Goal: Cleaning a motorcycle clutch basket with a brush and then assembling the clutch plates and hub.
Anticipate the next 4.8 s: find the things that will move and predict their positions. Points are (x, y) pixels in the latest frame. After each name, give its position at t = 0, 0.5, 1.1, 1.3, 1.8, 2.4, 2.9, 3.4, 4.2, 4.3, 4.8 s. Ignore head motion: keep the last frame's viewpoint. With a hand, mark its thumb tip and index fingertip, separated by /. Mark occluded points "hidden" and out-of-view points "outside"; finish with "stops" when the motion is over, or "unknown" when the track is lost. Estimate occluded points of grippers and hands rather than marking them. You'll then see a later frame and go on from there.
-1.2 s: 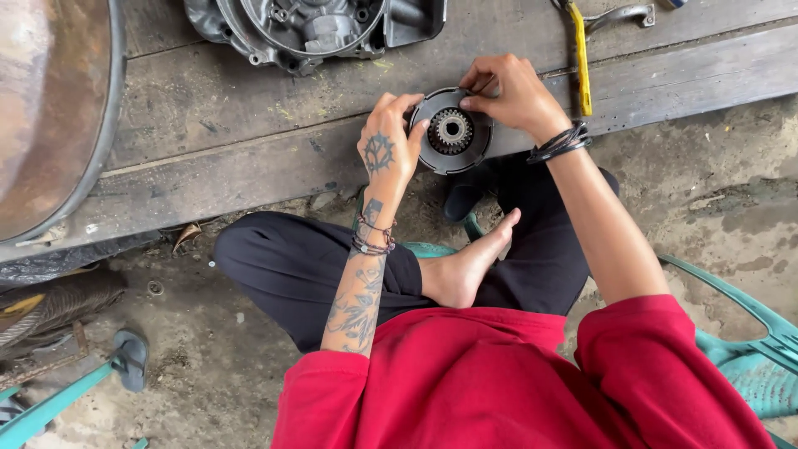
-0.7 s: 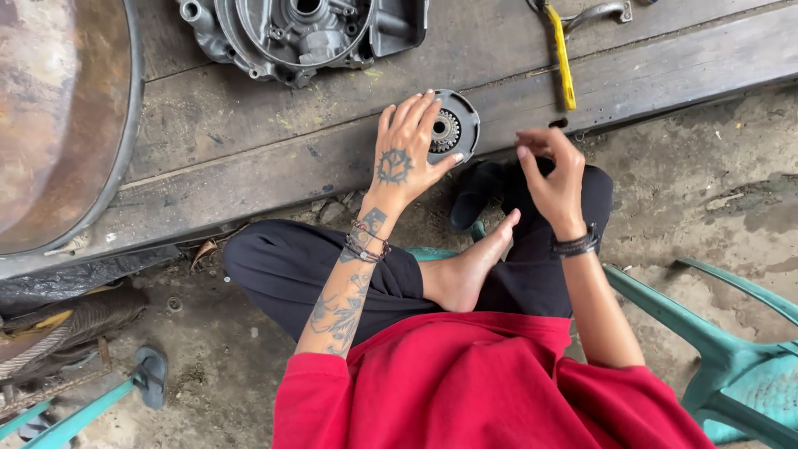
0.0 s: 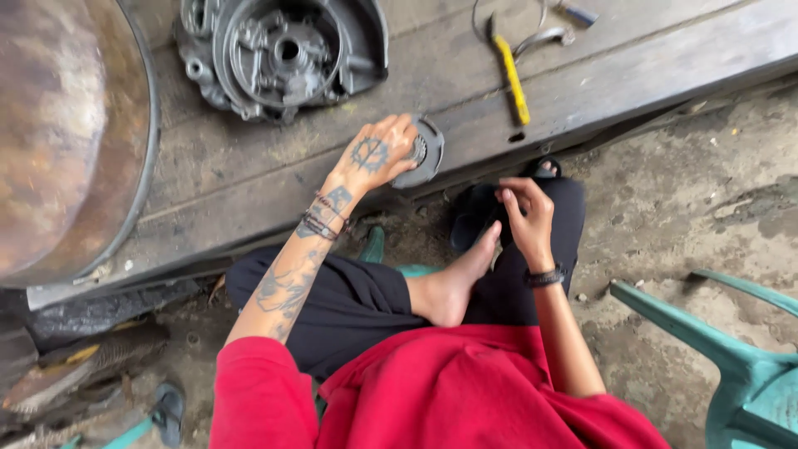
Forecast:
dark grey steel clutch plate ring: (410, 152) (427, 151) (420, 149) (416, 152) (420, 153) (415, 152) (412, 150) (416, 149) (405, 154) (391, 152) (337, 152)
left hand: (411, 162)/(405, 137) (423, 164)/(423, 137) (408, 162)/(413, 142) (407, 162)/(410, 142) (412, 164)/(413, 137) (411, 164)/(408, 146) (407, 169)/(403, 148) (416, 177)/(435, 114) (404, 190)/(413, 118) (396, 185)/(397, 110) (349, 185)/(329, 115)
right hand: (507, 190)/(500, 181) (523, 216)/(520, 208) (522, 211)/(520, 203) (520, 210)/(517, 203) (515, 211)/(511, 204) (510, 207)/(506, 202) (508, 208)/(504, 203) (505, 211)/(503, 204) (466, 186)/(464, 177) (466, 181)/(463, 174) (382, 192)/(395, 109)

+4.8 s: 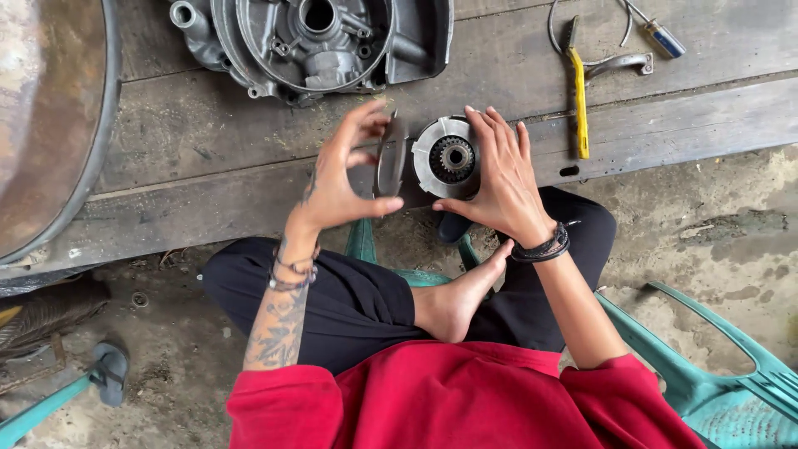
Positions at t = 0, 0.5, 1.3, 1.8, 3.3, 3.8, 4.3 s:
dark grey steel clutch plate ring: (393, 157) (400, 194) (398, 195) (390, 191) (370, 199) (376, 194) (462, 152)
left hand: (406, 206)/(386, 101) (408, 227)/(394, 154) (408, 215)/(386, 150) (393, 204)/(379, 149) (365, 210)/(362, 158) (397, 223)/(359, 149) (466, 191)/(472, 98)
right hand: (432, 206)/(471, 105) (444, 202)/(434, 107) (432, 192)/(433, 130) (427, 189)/(429, 124) (432, 181)/(442, 124) (495, 145)/(506, 99) (542, 186)/(551, 161)

